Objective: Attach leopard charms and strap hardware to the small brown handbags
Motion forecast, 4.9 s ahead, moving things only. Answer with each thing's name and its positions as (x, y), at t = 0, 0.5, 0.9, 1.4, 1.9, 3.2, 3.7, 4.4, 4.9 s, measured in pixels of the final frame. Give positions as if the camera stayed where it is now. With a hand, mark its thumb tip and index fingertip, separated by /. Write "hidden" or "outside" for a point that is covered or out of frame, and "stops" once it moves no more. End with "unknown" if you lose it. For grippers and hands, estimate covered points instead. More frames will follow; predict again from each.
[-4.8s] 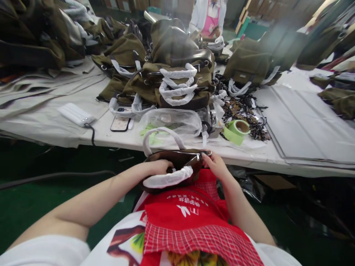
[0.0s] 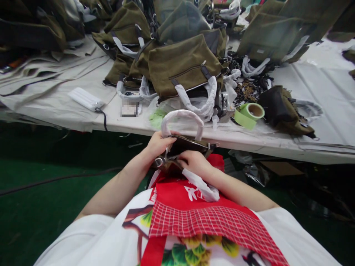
small olive-brown handbag with white-wrapped handles: (182, 154) (183, 156) (181, 150) (175, 156) (168, 160) (173, 151) (176, 155) (170, 162) (175, 157)
left hand: (178, 140)/(180, 136) (184, 148)/(190, 145) (176, 138)/(178, 137) (167, 148)/(171, 150) (169, 166)/(171, 168) (164, 139)/(168, 137) (171, 143)/(173, 140) (177, 148)/(178, 143) (179, 145)/(178, 141)

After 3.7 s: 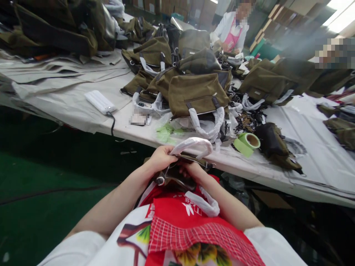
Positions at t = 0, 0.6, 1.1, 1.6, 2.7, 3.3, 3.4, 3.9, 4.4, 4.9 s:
small olive-brown handbag with white-wrapped handles: (177, 171) (171, 178) (178, 174) (169, 167) (176, 173) (202, 169) (203, 169) (205, 170) (205, 170) (196, 170)
thin clear plastic tag fastener: hidden hidden hidden hidden hidden hidden hidden (260, 162) (329, 179) (270, 166)
left hand: (178, 160)/(179, 157) (185, 166)/(184, 161) (186, 163)/(185, 158) (199, 175)/(203, 166) (199, 161)/(194, 164) (229, 165)/(223, 171) (231, 165)/(225, 170) (226, 164)/(221, 168) (226, 162)/(222, 166) (225, 164)/(223, 165)
right hand: (180, 161)/(176, 166) (178, 167)/(173, 168) (171, 182)/(166, 185) (179, 169)/(177, 174) (184, 173)/(184, 174) (260, 161)/(255, 163) (269, 161)/(265, 163) (266, 159)/(264, 163) outside/(348, 179) (280, 166)/(276, 164)

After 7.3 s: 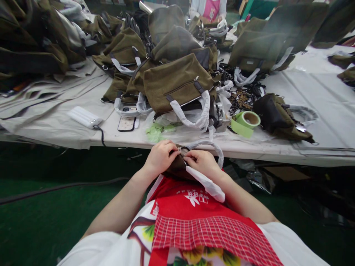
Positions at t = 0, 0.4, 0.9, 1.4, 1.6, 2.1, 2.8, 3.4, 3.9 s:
thin clear plastic tag fastener: (182, 151) (182, 149) (186, 147) (189, 149) (190, 148) stops
left hand: (179, 152)/(178, 154) (177, 148)/(174, 152) (185, 138)/(180, 142) (193, 145)/(187, 140) (192, 145)/(187, 139) (191, 143)/(189, 141) (193, 149)/(191, 153) (192, 148)/(190, 153) (191, 150)/(188, 156)
right hand: (185, 158)/(184, 160) (190, 155)/(185, 154) (190, 153)/(187, 152) (190, 154)/(187, 158) (191, 153)/(188, 155) (190, 153)/(187, 153) (196, 148)/(195, 150) (194, 149)/(191, 157) (194, 148)/(192, 159)

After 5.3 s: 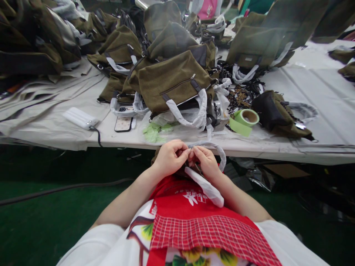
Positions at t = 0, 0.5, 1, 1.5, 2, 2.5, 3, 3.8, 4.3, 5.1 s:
small olive-brown handbag with white-wrapped handles: (177, 166) (175, 164) (179, 165) (182, 171) (177, 161) (174, 161) (172, 166) (178, 167) (182, 163) (176, 164)
left hand: (189, 151)/(187, 156) (191, 152)/(188, 161) (186, 147)/(185, 148) (172, 182)/(176, 167) (169, 152)/(169, 150) (152, 142)/(151, 141) (149, 150)/(149, 146) (193, 161)/(194, 163) (201, 160)/(202, 161) (190, 175)/(192, 170)

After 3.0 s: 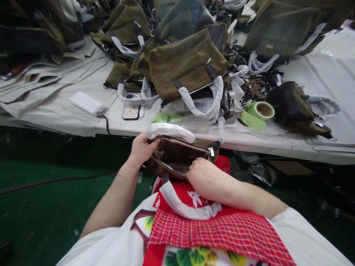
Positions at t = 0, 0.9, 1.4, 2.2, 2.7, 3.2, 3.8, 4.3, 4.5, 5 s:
small olive-brown handbag with white-wrapped handles: (180, 157) (187, 157) (190, 154) (182, 155) (181, 154) (183, 153) (190, 157) (187, 154) stops
coiled black strap with metal clasps: hidden hidden hidden hidden (227, 103) (229, 103) (240, 125) (226, 142) (220, 149) (224, 151)
left hand: (159, 139)/(158, 136) (203, 153)/(203, 155) (210, 152)/(210, 153) (197, 166)/(199, 162) (195, 163)/(197, 159) (197, 161)/(199, 158) (218, 162)/(214, 158) (225, 146)/(228, 135) (223, 148)/(223, 149) (232, 153)/(229, 155)

